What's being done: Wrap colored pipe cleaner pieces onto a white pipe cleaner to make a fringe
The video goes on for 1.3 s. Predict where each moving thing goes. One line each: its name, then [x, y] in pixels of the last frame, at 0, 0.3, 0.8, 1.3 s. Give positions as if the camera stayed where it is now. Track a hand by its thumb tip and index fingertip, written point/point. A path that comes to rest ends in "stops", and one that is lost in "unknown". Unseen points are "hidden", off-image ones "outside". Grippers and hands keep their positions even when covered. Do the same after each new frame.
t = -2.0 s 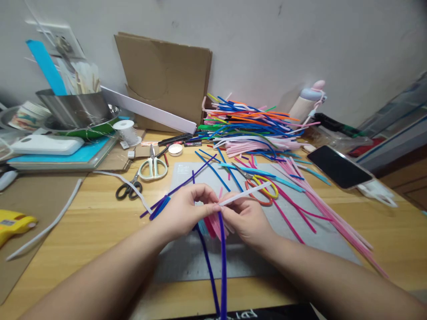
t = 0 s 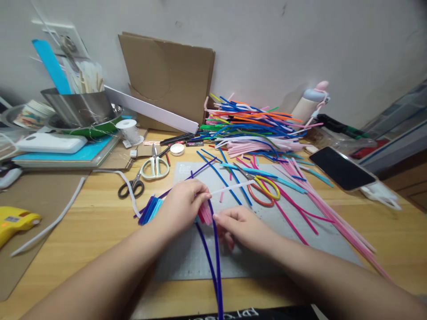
white pipe cleaner with colorful fringe: [204, 213] [201, 212] [195, 202] [203, 212]
dark purple pipe cleaner: [218, 260] [221, 259] [268, 238] [257, 260]
left hand: [208, 195]/[207, 201] [205, 191]/[204, 198] [198, 179]/[195, 189] [208, 191]/[206, 198]
right hand: [212, 216]/[218, 234] [207, 225]/[210, 238] [246, 226]/[262, 243] [215, 207]/[210, 207]

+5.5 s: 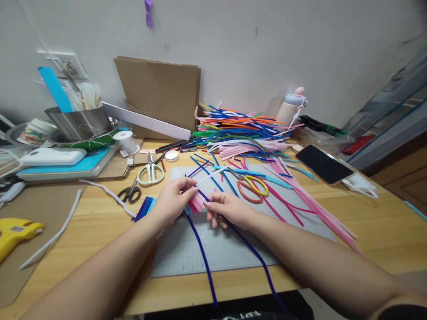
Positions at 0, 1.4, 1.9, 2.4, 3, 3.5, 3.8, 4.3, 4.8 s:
white pipe cleaner with colorful fringe: [193, 204] [193, 210] [189, 212] [185, 214] [185, 223] [176, 214] [183, 231] [185, 226] [185, 221]
dark purple pipe cleaner: [250, 248] [253, 249] [252, 249] [245, 243] [241, 245] [217, 203] [211, 199] [198, 190] [195, 196]
left hand: [200, 188]/[199, 187] [204, 198]/[202, 191] [203, 201]/[200, 200] [203, 199]/[200, 197] [205, 210]/[203, 210] [195, 196]/[193, 195] [204, 223]/[203, 221] [207, 216]/[203, 212] [204, 206]/[201, 202]
right hand: [204, 204]/[205, 208] [205, 205]/[208, 208] [207, 205]/[206, 205] [207, 208]/[209, 205] [207, 220]/[211, 221] [224, 214]/[219, 232] [209, 212]/[213, 224] [205, 218]/[205, 229] [202, 215]/[206, 228]

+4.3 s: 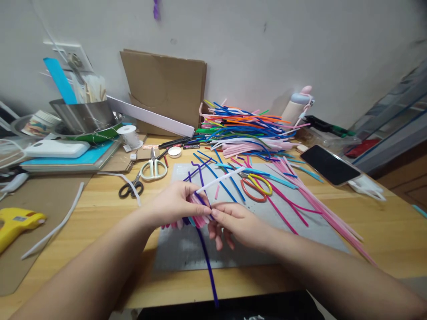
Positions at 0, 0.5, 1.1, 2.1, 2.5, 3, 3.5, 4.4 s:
white pipe cleaner with colorful fringe: [188, 221] [189, 216] [189, 215] [187, 210] [186, 207] [187, 208] [189, 209] [190, 216]
dark purple pipe cleaner: [202, 185] [199, 191] [206, 186] [193, 172] [185, 166] [189, 168] [192, 166] [202, 169]
left hand: [212, 211]/[207, 208] [208, 201]/[204, 198] [209, 202]/[205, 197] [205, 192]/[201, 194] [201, 186]/[197, 192] [204, 188]/[198, 195] [205, 191]/[202, 198] [208, 198]/[206, 203]

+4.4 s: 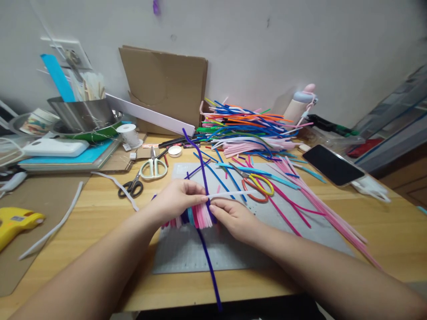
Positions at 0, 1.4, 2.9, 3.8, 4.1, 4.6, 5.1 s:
white pipe cleaner with colorful fringe: [191, 217] [189, 228] [199, 224] [189, 213] stops
dark purple pipe cleaner: [203, 169] [214, 178] [216, 244] [223, 225] [224, 227] [212, 199] [212, 200]
left hand: [209, 199]/[207, 203] [209, 214]/[209, 215] [212, 205]/[212, 208] [206, 189]/[202, 192] [207, 186]/[201, 190] [203, 185]/[200, 189] [207, 189]/[203, 191]
right hand: [211, 209]/[213, 222] [211, 212]/[211, 211] [211, 211]/[215, 211] [234, 188]/[233, 188] [211, 210]/[207, 200] [209, 205]/[210, 210] [207, 207]/[213, 214]

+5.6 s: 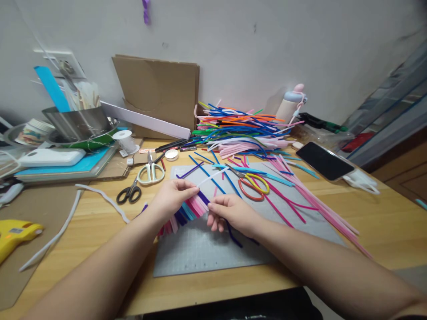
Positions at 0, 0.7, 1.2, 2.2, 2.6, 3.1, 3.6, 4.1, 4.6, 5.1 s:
white pipe cleaner with colorful fringe: [186, 212] [185, 213] [187, 212] [186, 209] [185, 208] [184, 211] [185, 214] [188, 222] [187, 212] [187, 216]
dark purple pipe cleaner: [206, 200] [208, 203] [206, 200] [205, 196] [205, 196] [204, 198] [205, 200] [207, 209] [209, 203] [207, 204]
right hand: [206, 205]/[210, 214] [203, 210]/[211, 218] [205, 204]/[209, 217] [208, 203]/[211, 208] [207, 203]/[208, 204] [208, 210]/[211, 208] [211, 211]/[214, 208] [216, 218]/[213, 222] [215, 195]/[216, 213] [210, 208]/[213, 216]

